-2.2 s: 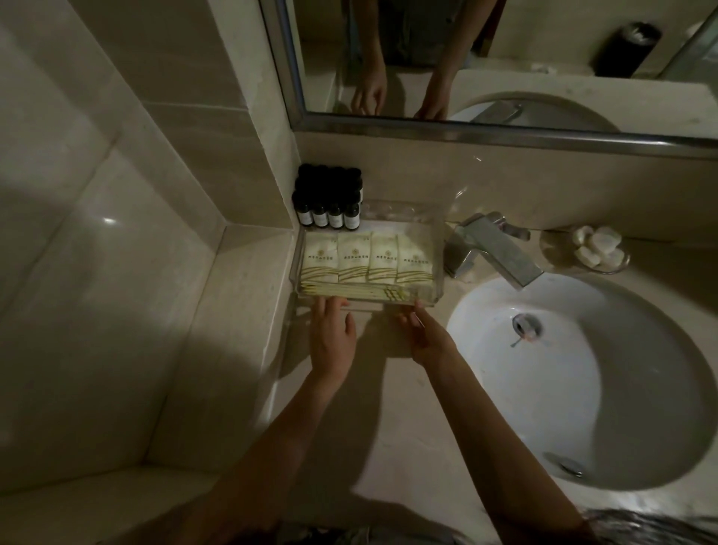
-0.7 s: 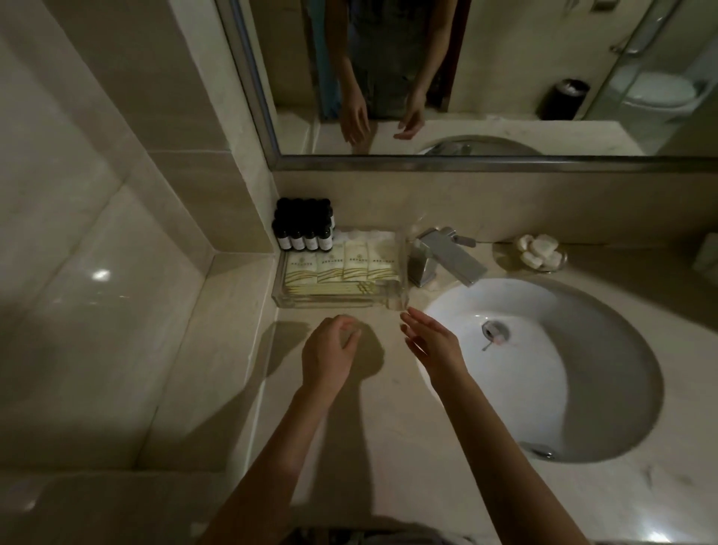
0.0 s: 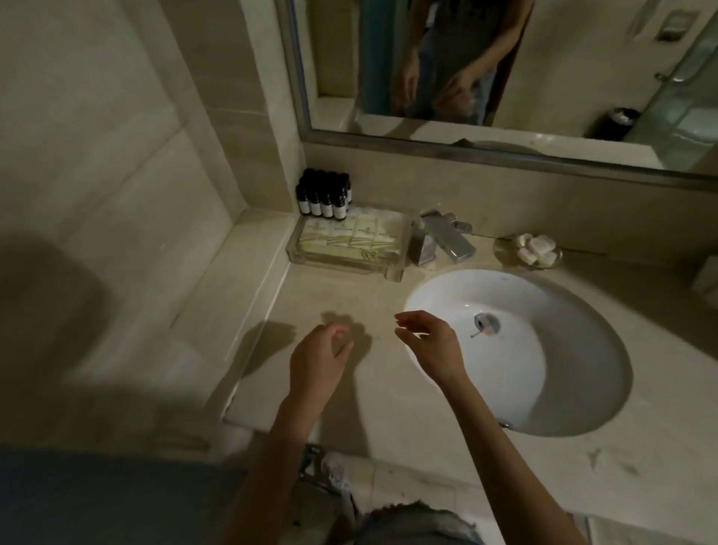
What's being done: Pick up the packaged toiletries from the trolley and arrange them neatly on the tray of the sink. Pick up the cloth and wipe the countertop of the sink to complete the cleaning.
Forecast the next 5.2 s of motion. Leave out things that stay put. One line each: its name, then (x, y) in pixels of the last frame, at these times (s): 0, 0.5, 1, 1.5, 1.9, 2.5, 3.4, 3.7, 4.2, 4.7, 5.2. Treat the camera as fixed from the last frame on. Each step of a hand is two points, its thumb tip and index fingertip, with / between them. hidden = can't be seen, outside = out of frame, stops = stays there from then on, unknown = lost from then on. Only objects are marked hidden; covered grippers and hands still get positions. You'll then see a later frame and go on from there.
left hand: (351, 339)/(347, 325) (322, 472)/(311, 456) outside unknown
right hand: (397, 329)/(394, 319) (370, 413)/(361, 401) outside outside unknown

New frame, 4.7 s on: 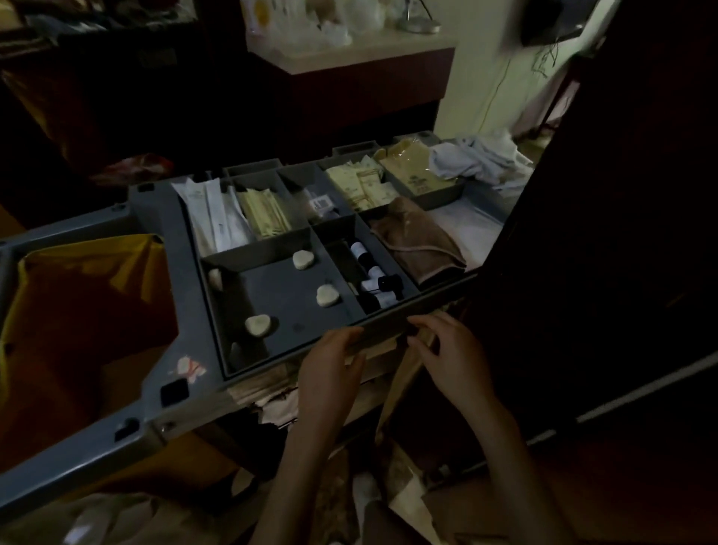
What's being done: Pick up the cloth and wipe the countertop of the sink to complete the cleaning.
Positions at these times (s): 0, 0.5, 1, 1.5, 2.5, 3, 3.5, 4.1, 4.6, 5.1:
brown cloth: (418, 240) (418, 240) (415, 235) (417, 222) (426, 282) (566, 540) outside hidden hidden hidden
left hand: (365, 351)/(364, 329) (360, 246)/(360, 231) (373, 222)/(374, 208) (393, 202)/(368, 181) (419, 276)/(437, 226) (561, 509)/(603, 473) unknown
right hand: (409, 335)/(407, 318) (394, 230)/(401, 210) (396, 226)/(423, 212) (405, 212)/(420, 198) (436, 271)/(466, 250) (659, 536)/(673, 526) unknown

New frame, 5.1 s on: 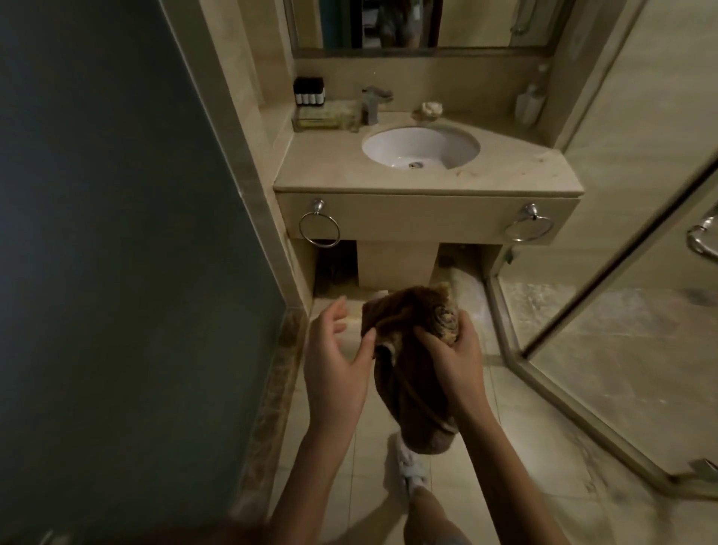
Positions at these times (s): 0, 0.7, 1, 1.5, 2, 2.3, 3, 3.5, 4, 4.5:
brown cloth: (412, 357) (411, 214) (388, 183) (374, 160) (314, 172) (326, 167) (318, 151) (347, 146) (327, 142) (369, 154)
left hand: (376, 330)/(349, 293) (386, 191)/(381, 203) (366, 166)/(371, 170) (335, 164)/(328, 174) (308, 183)/(301, 187) (315, 179)/(302, 183) (327, 176)/(319, 190) (334, 166)/(320, 163) stops
right hand: (416, 328)/(427, 311) (396, 209)/(395, 181) (374, 181)/(374, 155) (361, 166)/(355, 151) (297, 176)/(291, 172) (307, 169)/(302, 171) (298, 151)/(295, 148) (330, 144)/(326, 143) (314, 144)/(307, 140) (352, 157)/(347, 154)

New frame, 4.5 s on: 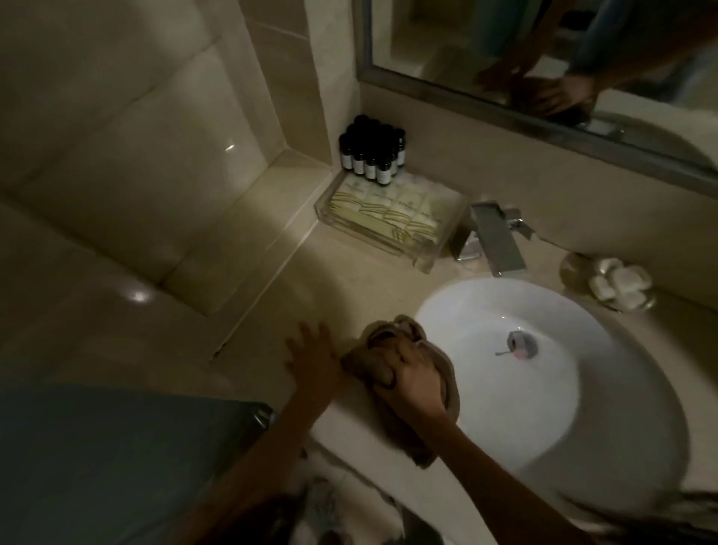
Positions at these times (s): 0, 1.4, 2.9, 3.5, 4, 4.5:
brown cloth: (404, 380) outside outside outside outside outside
left hand: (333, 349)/(320, 321) (616, 534)/(613, 496) (606, 536)/(605, 501) (600, 533)/(610, 501) (708, 447)/(695, 409) (647, 370)/(640, 354)
right hand: (365, 376)/(363, 352) outside outside outside outside outside

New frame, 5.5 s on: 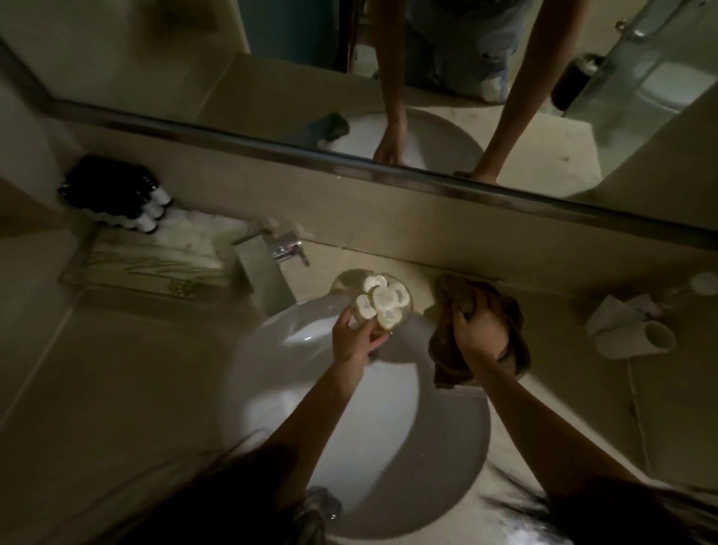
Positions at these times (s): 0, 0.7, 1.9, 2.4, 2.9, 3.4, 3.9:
brown cloth: (477, 331) (356, 310) (426, 318) (438, 324) (455, 314) (550, 515) outside
glass dish of white soaps: (381, 302) (287, 352) (356, 272) (381, 272) stops
left hand: (381, 320)/(365, 303) (286, 375)/(277, 358) (356, 293)/(345, 279) (381, 290)/(367, 275) (375, 297)/(358, 285) (465, 446)/(456, 417) (498, 505)/(507, 479)
right hand: (456, 306)/(471, 293) (330, 312)/(327, 286) (415, 296)/(416, 280) (425, 301)/(429, 287) (452, 288)/(451, 283) (565, 500)/(566, 473) (593, 526)/(588, 499)

